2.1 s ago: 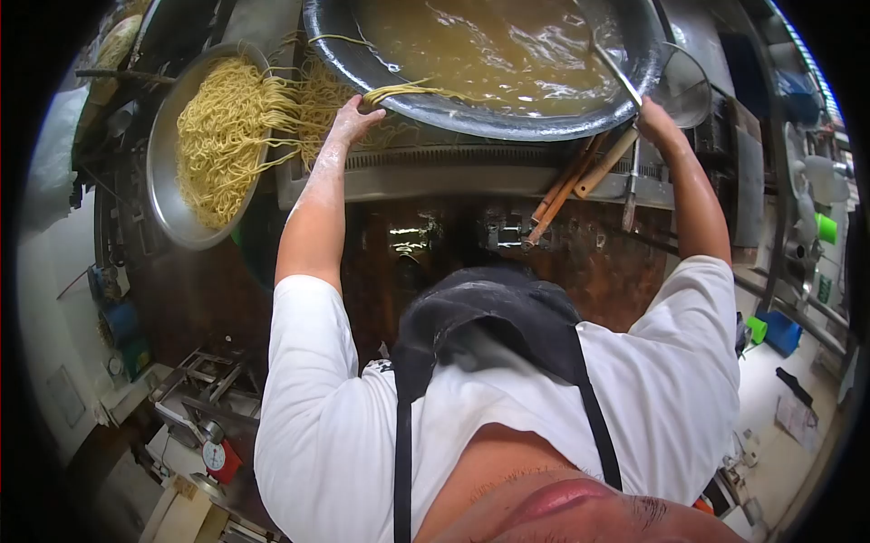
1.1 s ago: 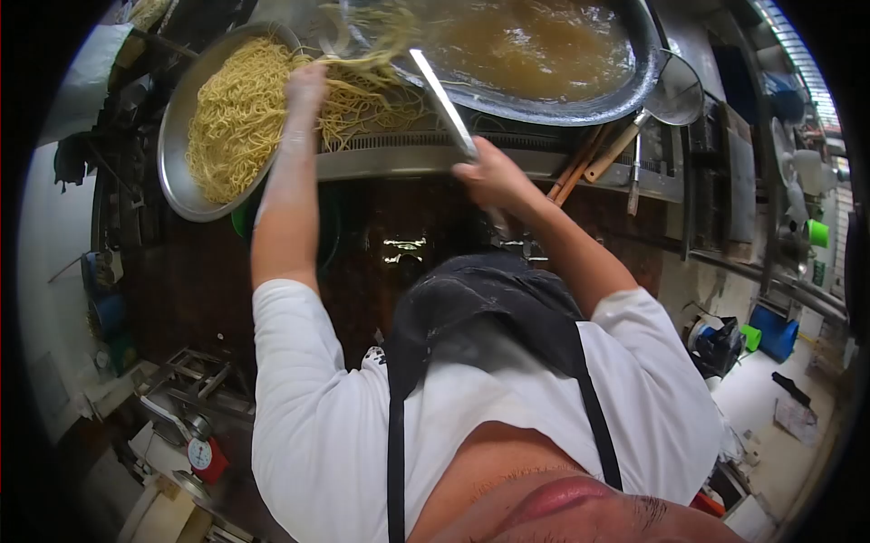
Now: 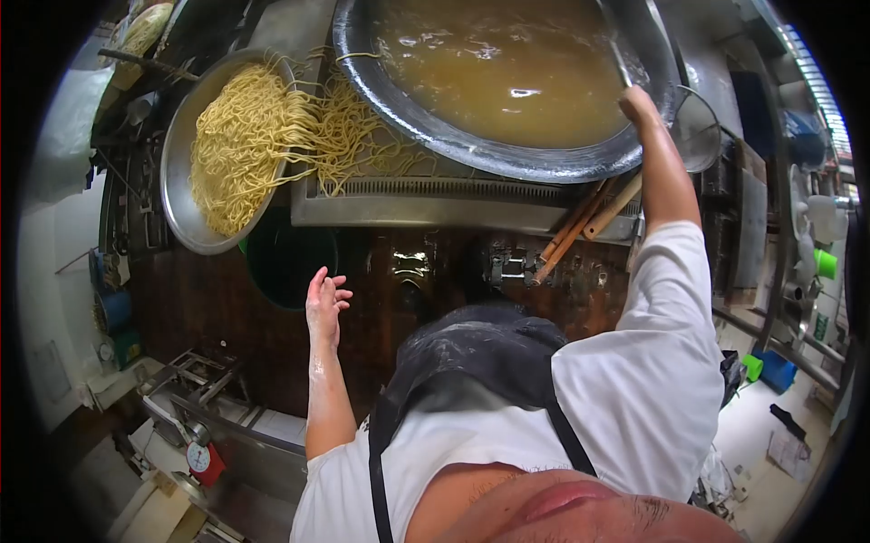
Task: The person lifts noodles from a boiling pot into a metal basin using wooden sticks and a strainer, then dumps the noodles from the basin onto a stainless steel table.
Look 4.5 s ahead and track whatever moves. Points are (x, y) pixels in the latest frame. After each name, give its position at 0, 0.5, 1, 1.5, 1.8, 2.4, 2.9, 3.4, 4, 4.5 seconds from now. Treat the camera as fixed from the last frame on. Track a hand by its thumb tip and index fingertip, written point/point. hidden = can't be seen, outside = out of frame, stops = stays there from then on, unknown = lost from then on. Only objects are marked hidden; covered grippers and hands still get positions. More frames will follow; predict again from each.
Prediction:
metal-handled mesh strainer: (612, 43) (480, 41) (358, 89) (469, 31) (642, 28) (545, 56) (480, 123) (287, 135) (630, 30) (592, 121)
left hand: (328, 279)/(325, 268) (331, 290)/(327, 280) (338, 262)/(333, 247) (365, 259)/(358, 244) (377, 269)/(368, 257) (386, 274)/(375, 261) (363, 290)/(355, 274) (350, 300)/(340, 282) (358, 294)/(346, 280) (368, 282)/(360, 268)
right hand: (625, 100)/(625, 99) (526, 109)/(531, 113) (388, 208)/(401, 198) (510, 120)/(513, 102) (649, 96)/(655, 94) (588, 120)/(591, 121) (502, 226)/(509, 224) (363, 239)/(376, 221) (626, 97)/(639, 100) (614, 203)/(615, 204)

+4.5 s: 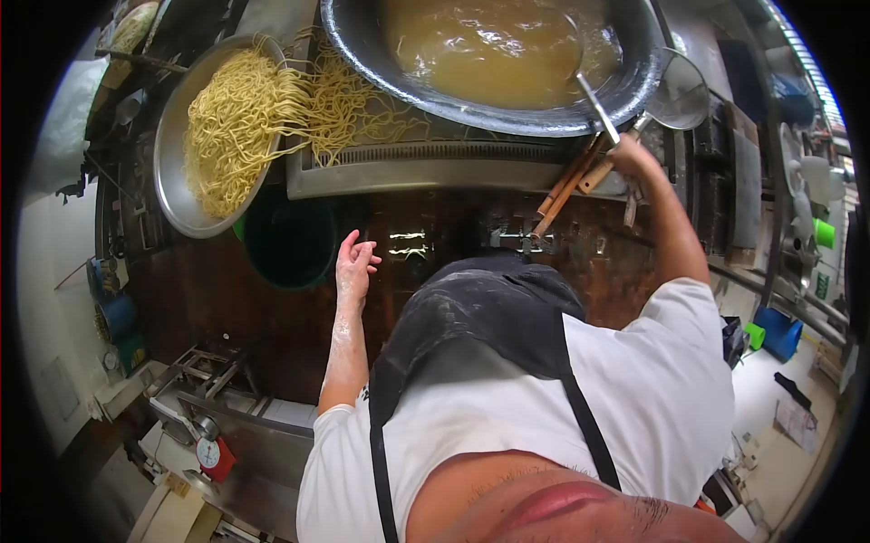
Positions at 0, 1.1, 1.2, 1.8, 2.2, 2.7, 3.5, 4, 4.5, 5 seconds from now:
metal-handled mesh strainer: (579, 76) (237, 97) (277, 41) (621, 60) (512, 103) (234, 104) (602, 59) (678, 134) (680, 134) (655, 126)
long metal spatula: (632, 201) (632, 201) (632, 201) (632, 201) (632, 201) (632, 201) (632, 201) (632, 201) (632, 201) (647, 164)
left hand: (368, 242)/(359, 231) (357, 266)/(345, 248) (350, 267)/(337, 251) (360, 247)/(351, 234) (354, 280)/(346, 263) (355, 303)/(345, 280) (603, 241)/(591, 236) (647, 231)/(642, 222) (569, 200)/(555, 173) (600, 211)/(577, 184)
right hand: (607, 153)/(608, 155) (345, 176)/(344, 161) (377, 144)/(383, 133) (642, 129)/(643, 129) (509, 219)/(515, 222) (324, 209)/(323, 195) (624, 201)/(633, 187) (649, 193)/(652, 190) (651, 196)/(670, 193) (632, 191)/(641, 186)

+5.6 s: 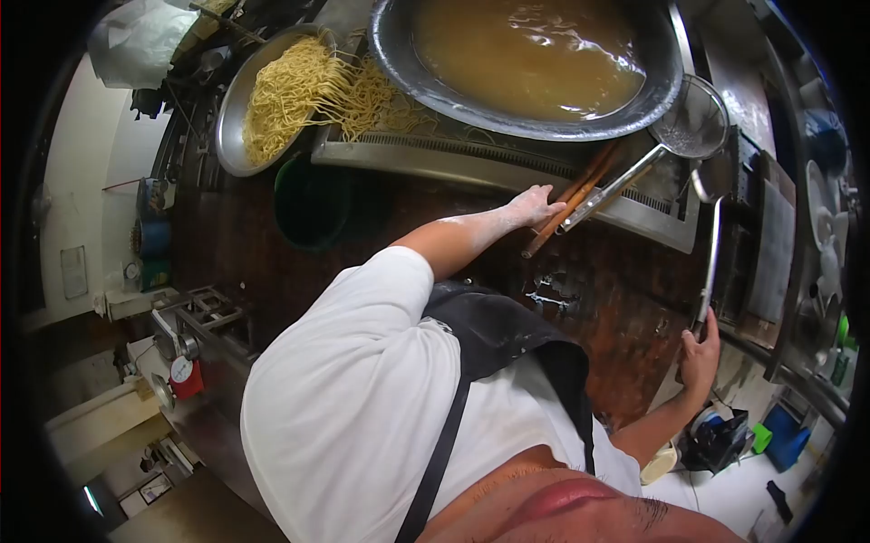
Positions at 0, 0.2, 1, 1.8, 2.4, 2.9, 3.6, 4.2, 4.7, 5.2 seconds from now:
long metal spatula: (714, 251) (697, 161) (346, 43) (361, 49) (356, 61) (369, 87) (353, 116) (361, 157) (351, 186) (326, 166)
left hand: (562, 205)/(548, 186) (495, 163)/(495, 158) (331, 22)/(328, 26) (330, 91)/(340, 89) (239, 111)/(241, 109) (269, 61)/(274, 50) (327, 140)/(331, 140) (226, 89)/(224, 87) (294, 141)/(304, 143) (231, 119)/(239, 115)
right hand: (691, 331)/(706, 306) (660, 271)/(678, 252) (356, 80)/(356, 58) (351, 86)/(366, 67) (347, 103)/(363, 84) (365, 132)/(377, 108) (363, 180)/(369, 148) (370, 227)/(380, 195) (330, 250)/(356, 230) (316, 226)/(330, 199)

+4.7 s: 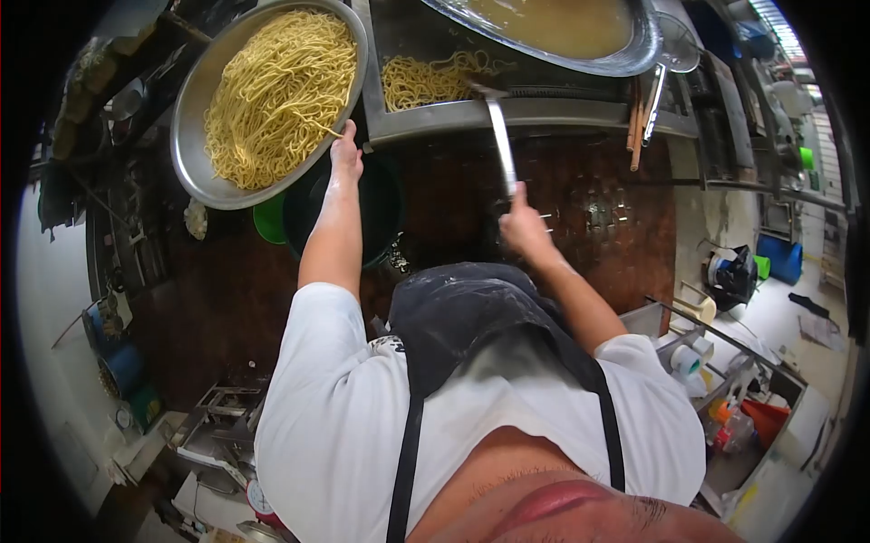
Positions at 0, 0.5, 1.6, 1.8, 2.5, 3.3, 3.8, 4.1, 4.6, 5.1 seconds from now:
long metal spatula: (500, 140) (442, 129) (445, 62) (448, 59) (587, 56) (494, 82) outside (463, 21) (452, 60) (501, 85)
left hand: (347, 119)/(349, 124) (251, 100)/(252, 100) (355, 182)/(356, 177) (383, 157)/(382, 154) (405, 111)/(384, 113) (421, 94)/(397, 75) (327, 27)/(301, 23) (335, 96)/(312, 97) (396, 116)/(371, 112) (400, 135)/(376, 128)
right hand: (510, 219)/(528, 187) (466, 202)/(475, 163) (483, 138)/(485, 105) (493, 110)/(484, 81) (654, 67)/(634, 54) (562, 100)/(540, 80) (530, 4)/outside (569, 51)/(562, 38) (519, 108)/(500, 82) (562, 148)/(543, 113)

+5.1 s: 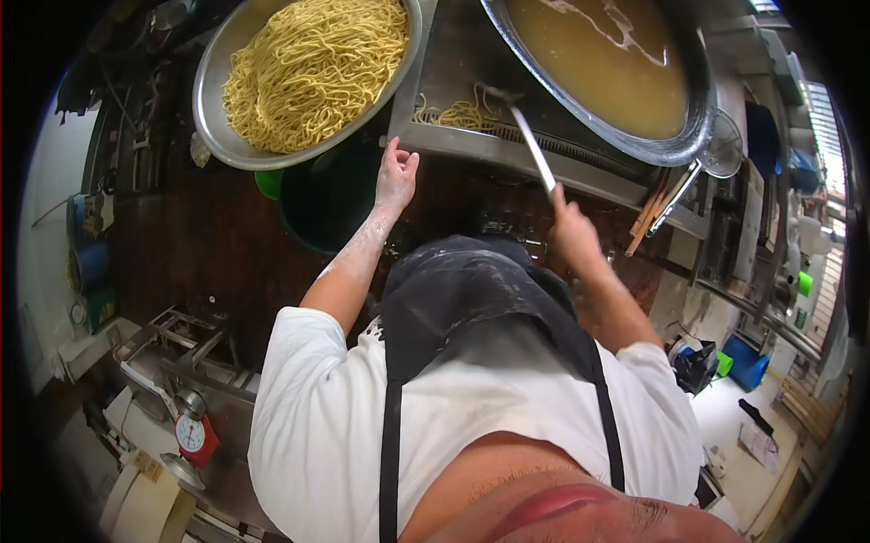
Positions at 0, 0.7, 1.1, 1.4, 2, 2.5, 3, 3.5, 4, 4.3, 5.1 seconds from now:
long metal spatula: (531, 143) (635, 151) (559, 120) (524, 127) (543, 81) (526, 106) (498, 154) (715, 265) (690, 216) (678, 221) hidden
left hand: (416, 156)/(395, 139) (423, 149)/(402, 136) (431, 121)/(411, 103) (442, 114)/(425, 91) (350, 80)/(315, 64) (363, 227)/(334, 227) (349, 297)/(328, 298) (344, 342)/(328, 351) (363, 331)/(335, 337) (340, 303)/(319, 307) (349, 203)/(343, 203)
right hand: (564, 225)/(561, 186) (697, 190)/(682, 165) (620, 148)/(604, 125) (584, 165)/(573, 145) (627, 135)/(616, 106) (595, 139)/(581, 119) (550, 214)/(549, 186) (679, 295)/(693, 290) (674, 236)/(675, 234) (668, 247)/(672, 246) (568, 299)/(572, 295)

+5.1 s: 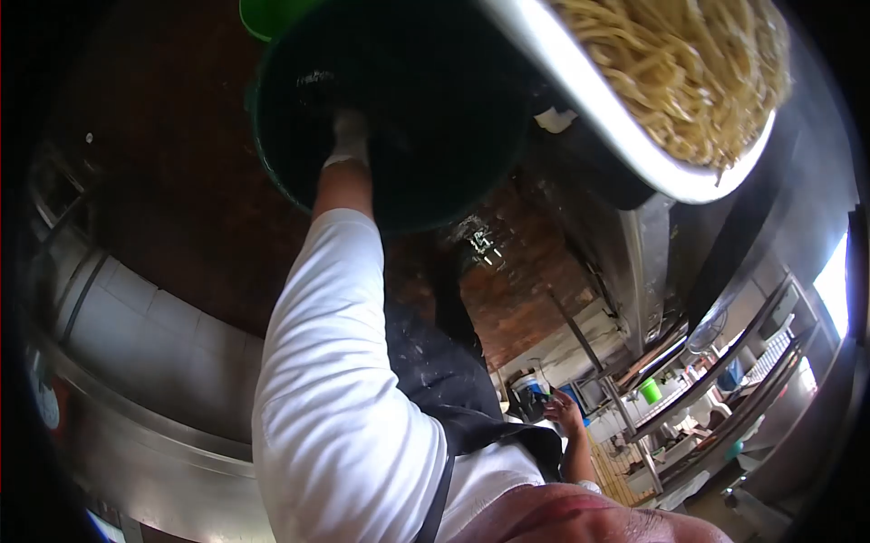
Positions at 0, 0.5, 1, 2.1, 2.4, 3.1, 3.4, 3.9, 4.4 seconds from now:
large metal basin: (652, 81) (652, 81) (652, 81) outside outside outside outside outside hidden
pile of yellow noodles: (684, 71) (684, 71) (684, 71) outside outside outside outside outside hidden
left hand: (357, 108)/(346, 99) (358, 81)/(355, 75) (84, 83)/(78, 96) unknown
right hand: (553, 399)/(552, 390) (563, 386)/(564, 370) (789, 309)/(795, 289) (782, 63)/(775, 69) (777, 60)/(770, 67) (786, 66)/(778, 72) stops

